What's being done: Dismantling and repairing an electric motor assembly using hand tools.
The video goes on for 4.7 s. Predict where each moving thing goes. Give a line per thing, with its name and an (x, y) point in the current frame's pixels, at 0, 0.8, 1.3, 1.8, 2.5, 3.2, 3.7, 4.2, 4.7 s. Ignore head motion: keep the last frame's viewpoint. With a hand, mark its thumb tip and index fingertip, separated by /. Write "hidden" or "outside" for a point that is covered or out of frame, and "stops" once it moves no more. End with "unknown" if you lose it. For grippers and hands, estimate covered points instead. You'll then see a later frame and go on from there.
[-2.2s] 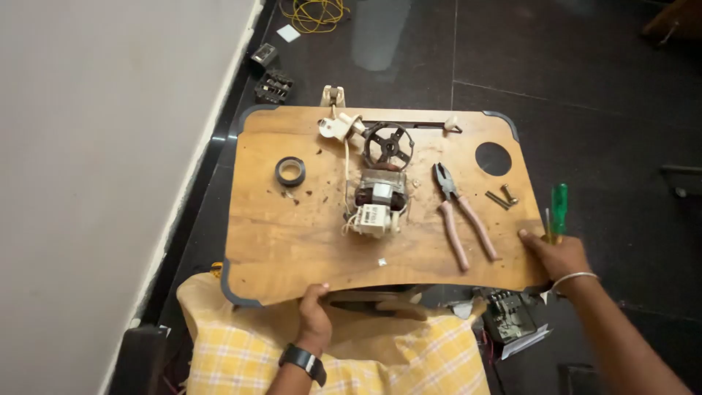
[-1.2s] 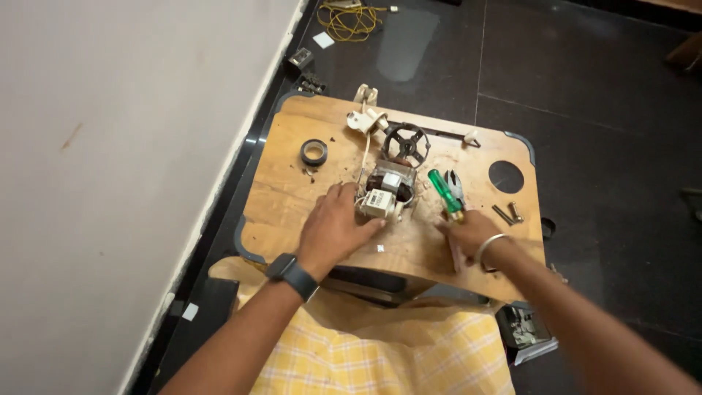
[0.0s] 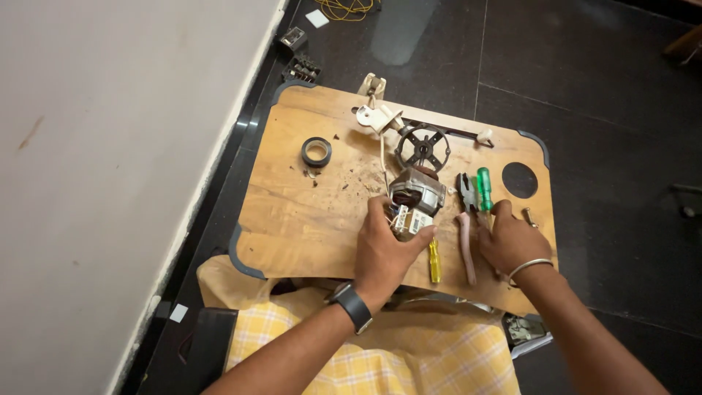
yellow tester screwdriver: (433, 257) (490, 214) (451, 192) (441, 188) (438, 187) (443, 193) (440, 201) (453, 198) (455, 215)
green-handled screwdrivers: (485, 197) hidden hidden hidden (511, 192) stops
left hand: (434, 227)/(392, 201) (426, 236)/(397, 211) (430, 233)/(398, 227) (431, 230)/(399, 225) (429, 230)/(399, 227) (396, 211)/(388, 181) (393, 220)/(390, 216) (398, 201)/(398, 206) (404, 213)/(402, 220)
right hand: (481, 218)/(499, 212) (498, 217)/(505, 205) (472, 180)/(465, 171) (455, 178)/(455, 164) (452, 179)/(456, 153) (450, 191)/(442, 171) (446, 204)/(439, 188) (464, 202)/(455, 183) (443, 218)/(443, 203)

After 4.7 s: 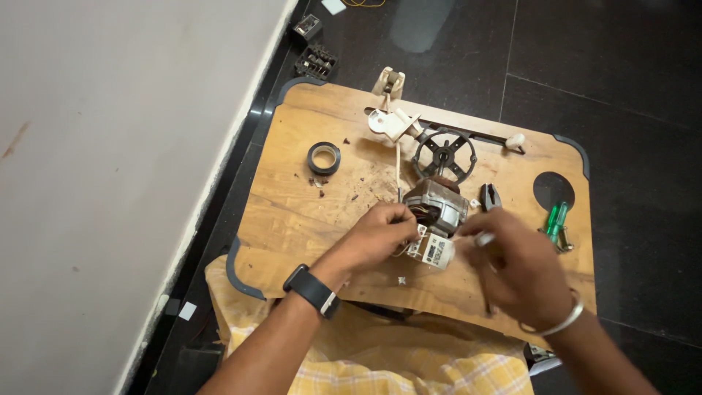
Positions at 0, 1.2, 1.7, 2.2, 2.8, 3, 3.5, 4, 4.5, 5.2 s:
yellow tester screwdriver: (474, 240) (454, 256) (454, 256) (490, 229) (463, 227) (460, 223) (441, 238) (454, 224) (447, 223) (448, 222)
left hand: (415, 229)/(413, 237) (405, 232)/(405, 227) (413, 248)/(409, 233) (414, 218)/(403, 234) (420, 219)/(404, 237) stops
right hand: (460, 244)/(461, 226) (424, 272)/(435, 230) (422, 274)/(424, 231) (512, 218)/(492, 215) (471, 226)/(469, 218) (467, 224)/(476, 209) (439, 242)/(453, 226) (463, 222)/(469, 216) (460, 227)/(470, 217) (447, 214)/(460, 200)

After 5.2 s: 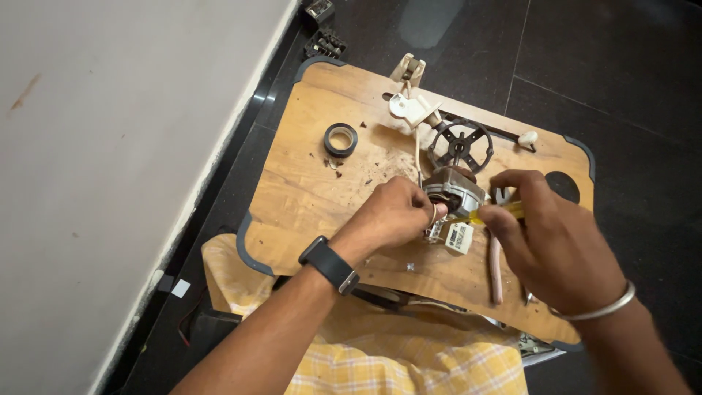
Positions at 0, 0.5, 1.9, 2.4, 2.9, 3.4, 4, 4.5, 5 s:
left hand: (445, 211)/(430, 223) (444, 211)/(430, 222) (426, 222)/(425, 220) (435, 212)/(423, 219) (446, 198)/(439, 222) (430, 224)/(423, 219) stops
right hand: (480, 208)/(490, 196) (490, 206)/(496, 199) (474, 215)/(492, 200) (474, 229)/(491, 205) (483, 225)/(496, 212) (478, 224)/(495, 209) (470, 233)/(486, 219) (475, 227)/(491, 215) (484, 226)/(490, 214)

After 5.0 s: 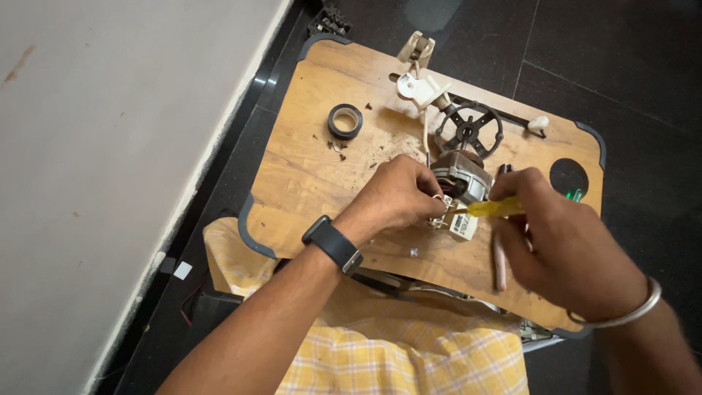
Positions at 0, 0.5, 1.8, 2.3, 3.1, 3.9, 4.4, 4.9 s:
yellow tester screwdriver: (489, 208) (491, 209) (497, 211) (531, 220) (486, 222) stops
left hand: (440, 209)/(436, 203) (439, 209)/(434, 202) (439, 212)/(434, 204) (431, 207)/(420, 202) (405, 213)/(431, 188) (395, 198)/(431, 172) (415, 195)/(427, 186) (422, 194)/(432, 189)
right hand: (496, 214)/(502, 201) (503, 207)/(509, 195) (496, 219)/(512, 192) (528, 185)/(516, 199) (445, 245)/(464, 213) (459, 255)/(477, 213) (458, 251)/(474, 214) (456, 255)/(473, 218)

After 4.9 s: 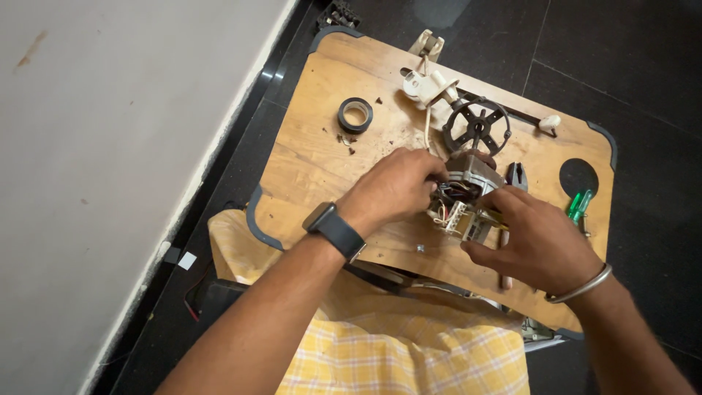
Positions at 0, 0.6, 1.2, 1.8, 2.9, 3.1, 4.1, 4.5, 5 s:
yellow tester screwdriver: (496, 218) (496, 218) (504, 182) (502, 197) (500, 207) (500, 209) (503, 220) (499, 215) (506, 205)
left hand: (431, 189)/(441, 184) (424, 188)/(435, 185) (414, 198)/(424, 186) (425, 205)/(425, 189) (435, 210)/(432, 189) (433, 209)/(432, 189) (439, 216)/(432, 190) (436, 213)/(432, 187) (435, 211)/(433, 186)
right hand: (463, 250)/(482, 214) (463, 250)/(483, 214) (507, 201)/(504, 206) (522, 183)/(518, 178) (497, 199)/(515, 199) (498, 200)/(515, 199) (509, 226)/(523, 216) (515, 232)/(500, 220) (510, 197)/(520, 189)

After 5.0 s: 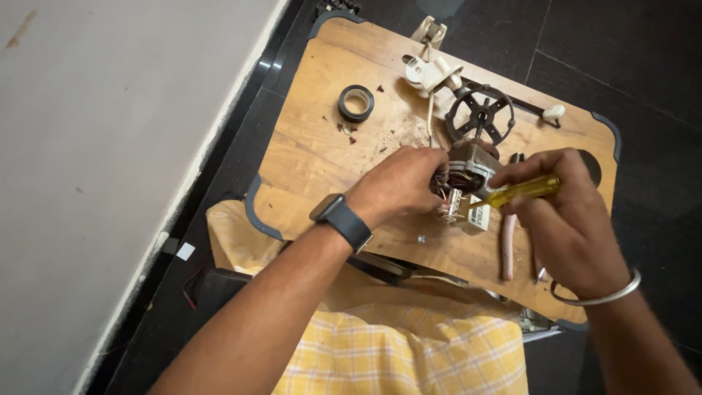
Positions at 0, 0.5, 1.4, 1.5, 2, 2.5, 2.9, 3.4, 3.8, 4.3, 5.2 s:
yellow tester screwdriver: (511, 194) (509, 197) (514, 189) (509, 193) (506, 196) (503, 194) (501, 205) (498, 218) stops
left hand: (437, 201)/(436, 176) (435, 201)/(437, 177) (436, 201)/(438, 178) (437, 203)/(437, 176) (433, 200)/(438, 177) (436, 208)/(442, 183) (439, 195)/(444, 188) (446, 174)/(464, 159) (455, 162)/(465, 152) (444, 243)/(436, 246) (436, 216)/(442, 215)
right hand: (515, 186)/(525, 177) (532, 179)/(527, 179) (526, 187)/(536, 169) (524, 181)/(531, 174) (513, 186)/(526, 182) (519, 183)/(534, 175) (489, 205)/(494, 187) (455, 231)/(476, 205) (454, 232)/(470, 194) (460, 234)/(482, 205) (465, 237)/(482, 207)

